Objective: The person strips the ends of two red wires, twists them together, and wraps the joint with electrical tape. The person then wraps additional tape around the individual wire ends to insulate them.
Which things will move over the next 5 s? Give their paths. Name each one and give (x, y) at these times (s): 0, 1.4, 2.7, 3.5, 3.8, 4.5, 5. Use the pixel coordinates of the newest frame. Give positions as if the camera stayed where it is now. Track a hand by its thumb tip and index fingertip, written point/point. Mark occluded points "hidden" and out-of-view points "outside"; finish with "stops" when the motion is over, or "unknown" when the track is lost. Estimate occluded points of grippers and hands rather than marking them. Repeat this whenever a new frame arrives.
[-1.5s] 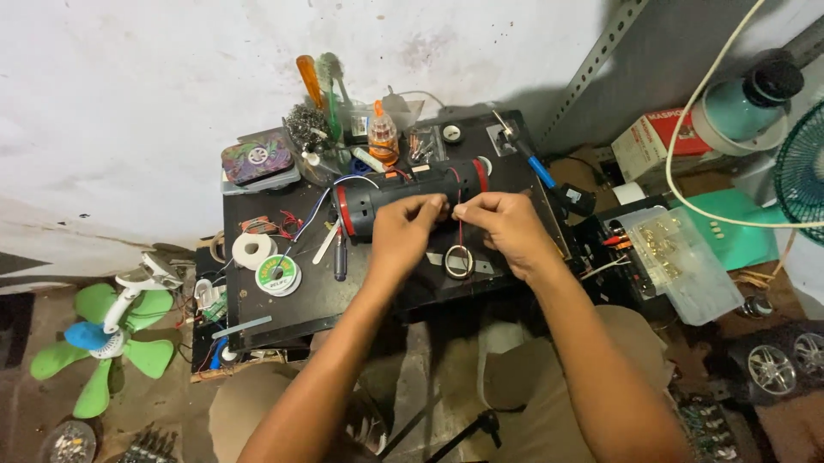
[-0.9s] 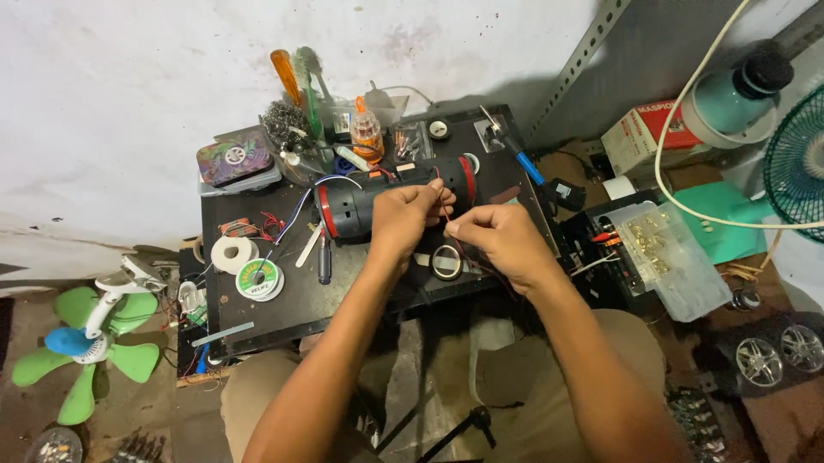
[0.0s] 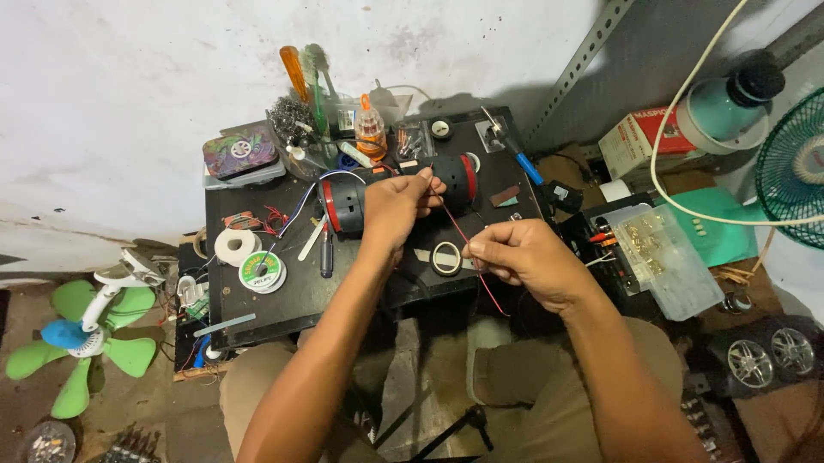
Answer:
red wire: (460, 234) (422, 244) (401, 224) (432, 225) (437, 227) (453, 230) (455, 228)
roll of black electrical tape: (445, 258) (445, 258) (446, 258) (446, 224) (444, 231) (435, 232) (432, 230)
left hand: (430, 172)/(438, 182) (421, 251)/(421, 247) (393, 238)/(397, 236) (428, 240)/(431, 240) (430, 244)/(433, 245) (440, 252)/(441, 255) (439, 247)/(435, 253)
right hand: (470, 246)/(465, 255) (440, 252)/(432, 256) (466, 252)/(464, 254) (453, 222)/(459, 219) (457, 222)/(452, 207) (457, 219)/(450, 227) (456, 223)/(447, 234)

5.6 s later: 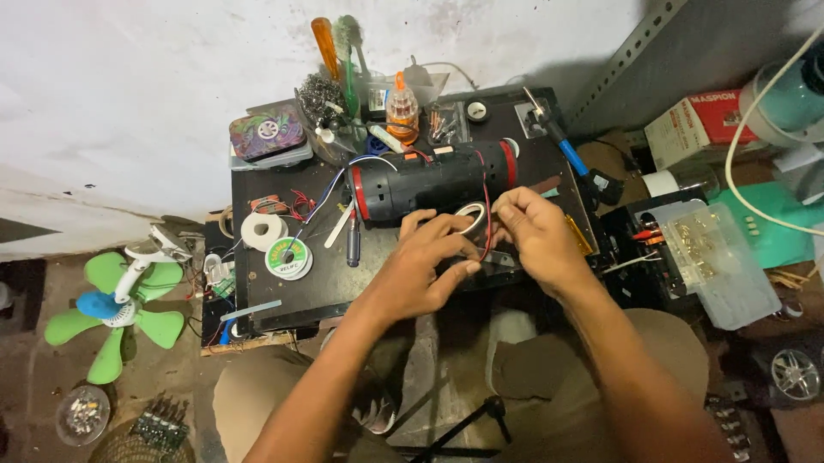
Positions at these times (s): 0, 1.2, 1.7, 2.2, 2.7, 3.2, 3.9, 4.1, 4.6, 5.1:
red wire: (488, 229) (487, 228) (479, 226) (487, 230) (488, 233) (466, 222) (467, 219) (463, 217) (467, 225) (464, 233)
roll of black electrical tape: (471, 217) (472, 220) (528, 231) (478, 218) (480, 212) (503, 225) (497, 253) (492, 250) (505, 242) (504, 256)
left hand: (476, 263)/(471, 262) (476, 255)/(474, 259) (476, 253)/(475, 253) (487, 255)/(487, 257) (483, 261)/(484, 263) (469, 237)/(472, 236) (467, 232)/(470, 233) (462, 227)/(466, 229) (463, 240)/(466, 237) (459, 253)/(462, 250)
right hand: (505, 207)/(495, 212) (513, 205)/(510, 209) (536, 195)/(530, 191) (475, 225)/(474, 194) (490, 212)/(484, 192) (505, 206)/(503, 199) (505, 198)/(487, 229) (496, 221)/(481, 221) (480, 241)/(479, 240) (481, 249)/(479, 253)

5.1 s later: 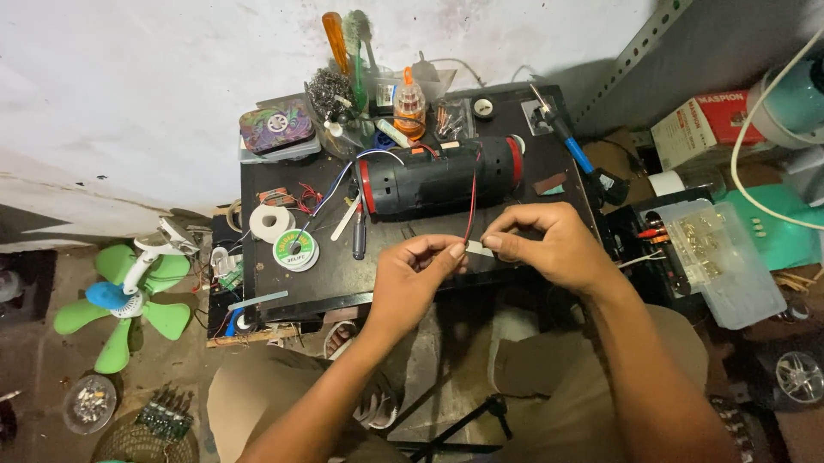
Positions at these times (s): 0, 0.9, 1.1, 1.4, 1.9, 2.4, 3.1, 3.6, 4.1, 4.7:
roll of black electrical tape: (509, 248) (518, 241) (519, 229) (500, 225) (497, 226) (495, 236) (505, 285) (506, 284) (502, 280) (499, 281)
left hand: (464, 246)/(467, 243) (463, 263)/(471, 268) (467, 264)/(473, 270) (469, 266)/(475, 272) (459, 229)/(460, 219) (476, 184)/(480, 191) (475, 179)/(476, 185) (475, 246)/(476, 242) (467, 259)/(472, 253) (478, 266)/(475, 258)
right hand: (485, 241)/(483, 245) (492, 243)/(492, 231) (496, 207)/(499, 202) (482, 186)/(473, 189) (478, 193)/(477, 194) (473, 208)/(471, 203) (478, 264)/(476, 260) (483, 263)/(477, 259) (476, 255)/(473, 249) (474, 256)/(472, 252)

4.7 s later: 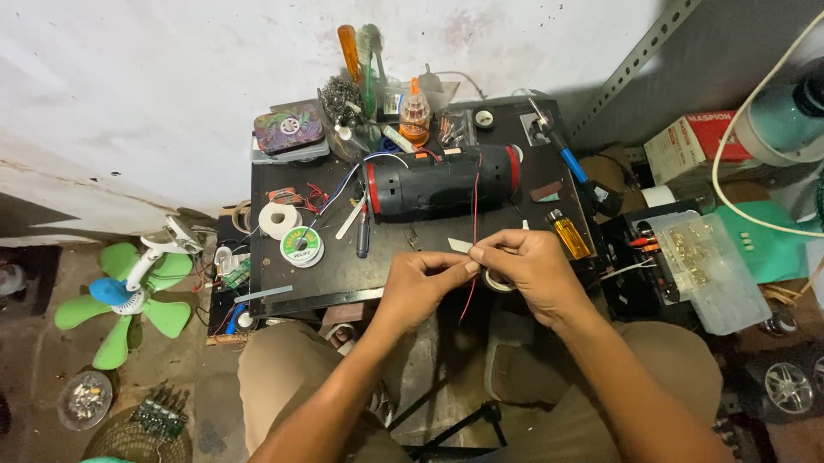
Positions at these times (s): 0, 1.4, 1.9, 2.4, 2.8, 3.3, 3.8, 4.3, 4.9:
roll of black electrical tape: (497, 278) (494, 275) (499, 263) (490, 260) (490, 260) (492, 264) (499, 265) (497, 264) (492, 261)
left hand: (478, 263)/(475, 256) (470, 262)/(473, 258) (465, 261)/(469, 260) (459, 255)/(462, 255) (464, 259)/(466, 257) (468, 261)/(471, 259) stops
right hand: (474, 253)/(472, 250) (472, 254)/(467, 249) (471, 273)/(472, 245) (493, 258)/(474, 246) (491, 263)/(473, 246) (483, 255)/(473, 247) (482, 254)/(479, 250) (477, 252)/(476, 251) (475, 246)/(474, 247)

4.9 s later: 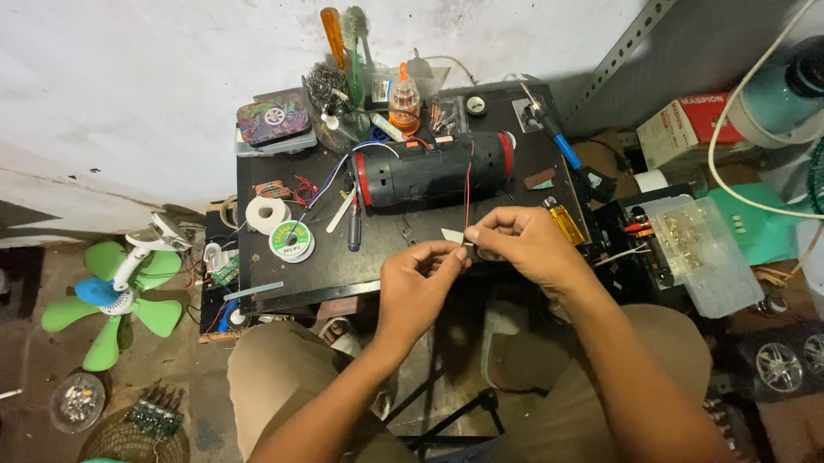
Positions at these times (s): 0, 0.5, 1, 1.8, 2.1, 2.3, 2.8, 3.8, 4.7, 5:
red wire: (466, 225) (465, 226) (464, 227) (454, 296) (453, 297) (452, 295) (467, 239) (464, 238) (464, 214) (464, 227)
roll of black electrical tape: (487, 251) (480, 246) (478, 230) hidden hidden hidden hidden (424, 246) (490, 255) (506, 251)
right hand: (470, 236)/(468, 237) (474, 230)/(465, 230) (479, 221)/(467, 215) (423, 243)/(426, 240) (425, 269)/(427, 243) (431, 251)/(428, 243) (422, 239)/(416, 246) (405, 241)/(392, 239) (511, 248)/(469, 246) (526, 249)/(491, 252)

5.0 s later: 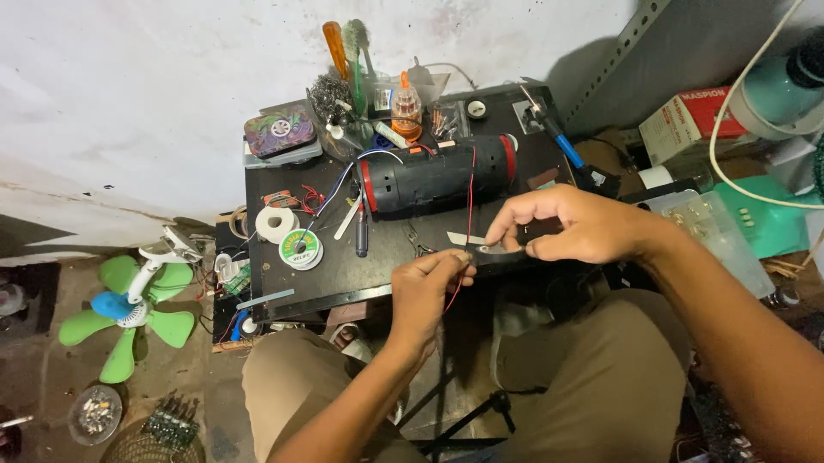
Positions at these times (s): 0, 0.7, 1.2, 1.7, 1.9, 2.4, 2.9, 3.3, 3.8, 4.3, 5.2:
roll of black electrical tape: (511, 251) (537, 248) (519, 250) (513, 252) (501, 258) hidden hidden hidden hidden hidden hidden
silver cutter blade: (471, 239) (471, 239) (471, 239) (471, 239) (471, 239) (478, 240) (487, 237) (503, 216) (501, 233) (492, 230) (481, 239)
left hand: (467, 259)/(471, 252) (463, 256)/(468, 249) (464, 256)/(469, 248) (466, 256)/(470, 249) (464, 256)/(468, 251) (460, 257)/(463, 258) (459, 259)/(464, 261) (458, 255)/(464, 260) (442, 254)/(448, 260) (448, 256)/(454, 261) (455, 258)/(460, 269)
right hand: (530, 248)/(496, 252) (514, 264)/(514, 270) (499, 248)/(509, 266) (495, 249)/(486, 250) (493, 249)/(483, 242) (483, 250)/(489, 236) (485, 250)/(482, 240) (513, 222)/(502, 232) (503, 239)/(495, 241) (481, 242)/(481, 243) (476, 244)/(478, 249)

